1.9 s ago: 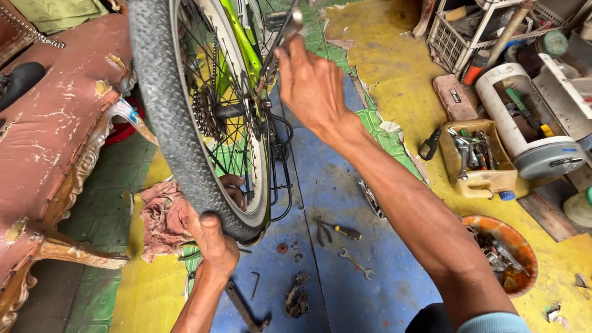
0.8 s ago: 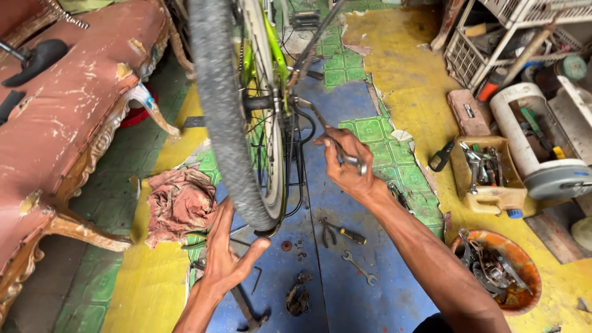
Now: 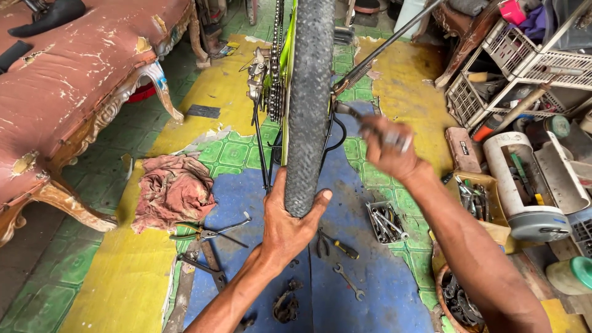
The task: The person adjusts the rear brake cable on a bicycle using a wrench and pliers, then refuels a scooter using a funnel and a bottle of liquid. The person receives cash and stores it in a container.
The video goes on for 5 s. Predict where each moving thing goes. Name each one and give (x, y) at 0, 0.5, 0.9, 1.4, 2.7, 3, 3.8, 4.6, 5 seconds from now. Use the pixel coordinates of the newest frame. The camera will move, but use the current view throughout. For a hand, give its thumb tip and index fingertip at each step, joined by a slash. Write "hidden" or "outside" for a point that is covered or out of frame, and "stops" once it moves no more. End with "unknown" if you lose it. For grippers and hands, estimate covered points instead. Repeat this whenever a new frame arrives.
silver offset ring wrench: (372, 126) (385, 60) (385, 60) (384, 57) (356, 150) (353, 153) (380, 80) (402, 104) (394, 121)
left hand: (325, 194)/(307, 182) (329, 191)/(313, 175) (325, 194)/(309, 183) (325, 201)/(310, 186) (324, 200)/(309, 182) (323, 202)/(308, 184) (323, 201)/(307, 183) (328, 124)/(291, 120) (298, 236)/(270, 211)
right hand: (369, 127)/(372, 117) (378, 44)/(376, 63) (385, 46)/(380, 60) (383, 48)/(380, 65) (352, 160)/(355, 150) (347, 164)/(349, 152) (379, 69)/(371, 80) (403, 94)/(391, 103) (392, 114)/(385, 124)

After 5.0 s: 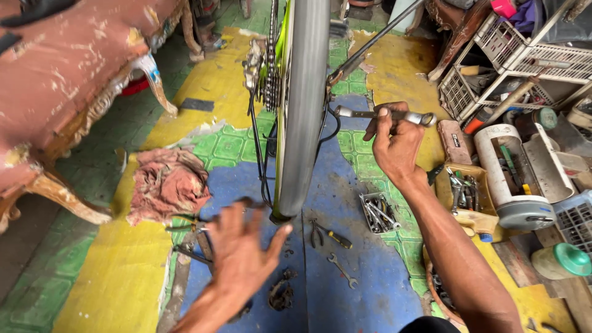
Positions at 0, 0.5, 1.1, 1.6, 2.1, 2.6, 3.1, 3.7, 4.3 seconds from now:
silver offset ring wrench: (384, 115) (359, 131) (351, 139) (347, 143) (347, 141) (374, 73) (367, 70) (371, 72) (371, 74)
left hand: (291, 226)/(264, 202) (298, 167)/(263, 120) (314, 128)/(306, 119) (314, 142)/(306, 131) (314, 152)/(303, 136) (312, 170)/(301, 143) (308, 172)/(299, 151) (277, 127)/(278, 112) (296, 123)/(300, 117)
right hand: (382, 108)/(375, 117) (356, 134)/(355, 125) (347, 144)/(344, 141) (340, 159)/(346, 144) (337, 162)/(345, 137) (371, 66)/(362, 85) (363, 69)/(366, 79) (359, 74)/(363, 75) (420, 59)/(376, 61)

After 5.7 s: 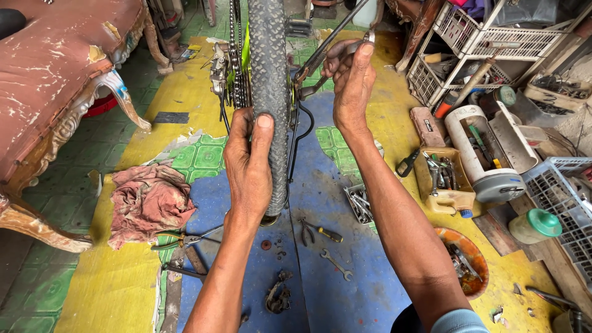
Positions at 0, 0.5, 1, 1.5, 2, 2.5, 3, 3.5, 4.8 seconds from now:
silver offset ring wrench: (337, 67) (335, 68) (334, 69) (334, 68) (338, 70) (346, 70) (341, 72) (342, 72) (347, 93)
left hand: (263, 117)/(269, 122) (267, 118)/(272, 120) (269, 119)/(274, 120) (268, 119)/(273, 119) (266, 124)/(271, 126) (262, 124)/(271, 123) (265, 122)/(272, 123) (266, 124)/(271, 127) (262, 219)/(224, 169)
right hand: (371, 49)/(334, 53) (371, 52)/(336, 56) (372, 51)/(338, 58) (372, 50)/(338, 57) (368, 57)/(334, 62) (369, 58)/(332, 64) (371, 55)/(334, 59) (372, 57)/(336, 61) (378, 81)/(356, 94)

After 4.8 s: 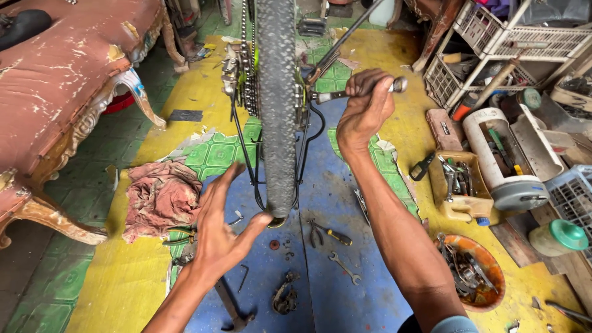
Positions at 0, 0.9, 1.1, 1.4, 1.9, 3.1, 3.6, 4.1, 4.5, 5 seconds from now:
silver offset ring wrench: (359, 92) (339, 101) (340, 100) (342, 89) (345, 55) (328, 253) stops
left hand: (269, 218)/(233, 166) (300, 195)/(276, 152) (289, 201)/(283, 162) (292, 200)/(290, 172) (294, 204)/(288, 173) (264, 47)/(252, 100) (243, 137)/(240, 139) (245, 144)/(248, 153) stops
right hand: (393, 80)/(369, 93) (370, 96)/(355, 110) (382, 80)/(354, 109) (368, 52)/(355, 91) (361, 0)/(354, 37) (319, 186)/(321, 180) (276, 217)/(289, 186) (364, 101)/(328, 106) (321, 154)/(327, 144) (305, 175)/(304, 175)

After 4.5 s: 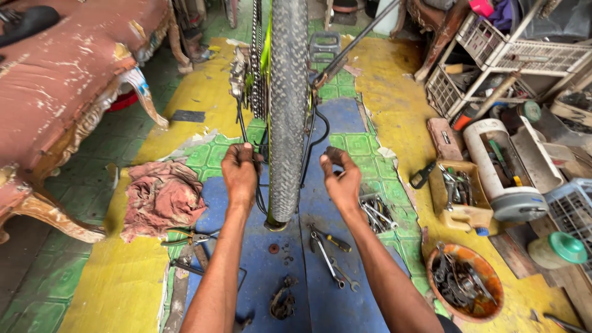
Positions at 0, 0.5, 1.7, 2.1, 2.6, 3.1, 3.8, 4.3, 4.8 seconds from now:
silver offset ring wrench: (327, 257) (327, 257) (328, 199) (338, 143) (361, 129) (350, 144) (341, 131) stops
right hand: (324, 157)/(330, 147) (307, 178)/(305, 177) (322, 197)/(324, 201) (335, 155)/(332, 145) (364, 137)/(353, 138) (348, 145)/(348, 141) (336, 130)/(336, 145) (338, 125)/(334, 131) (332, 131)/(331, 121)

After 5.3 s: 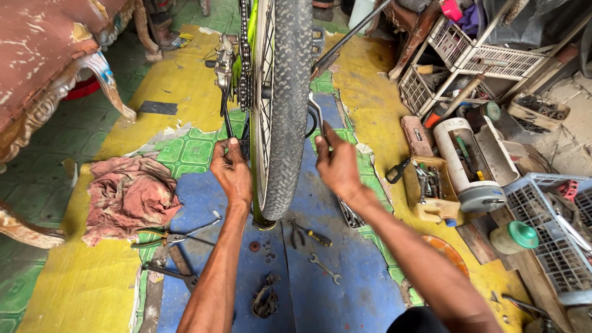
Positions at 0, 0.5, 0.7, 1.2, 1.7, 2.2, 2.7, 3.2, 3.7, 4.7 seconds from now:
silver offset ring wrench: (323, 137) (316, 129) (327, 124) (338, 139) (336, 128) (327, 135) (313, 133) (325, 134) (332, 132) (320, 134)
lime green bicycle: (281, 91) (283, 87) (288, 87) (286, 89) (278, 90) (276, 94) (264, 93) (275, 93) stops
right hand: (318, 136)/(324, 117) (314, 136)/(321, 115) (321, 132)/(331, 112) (331, 132)/(328, 118) (328, 125)/(323, 119) (320, 136)/(323, 117) (311, 137)/(320, 114) (321, 139)/(323, 122) (324, 134)/(325, 117) (316, 139)/(322, 116)

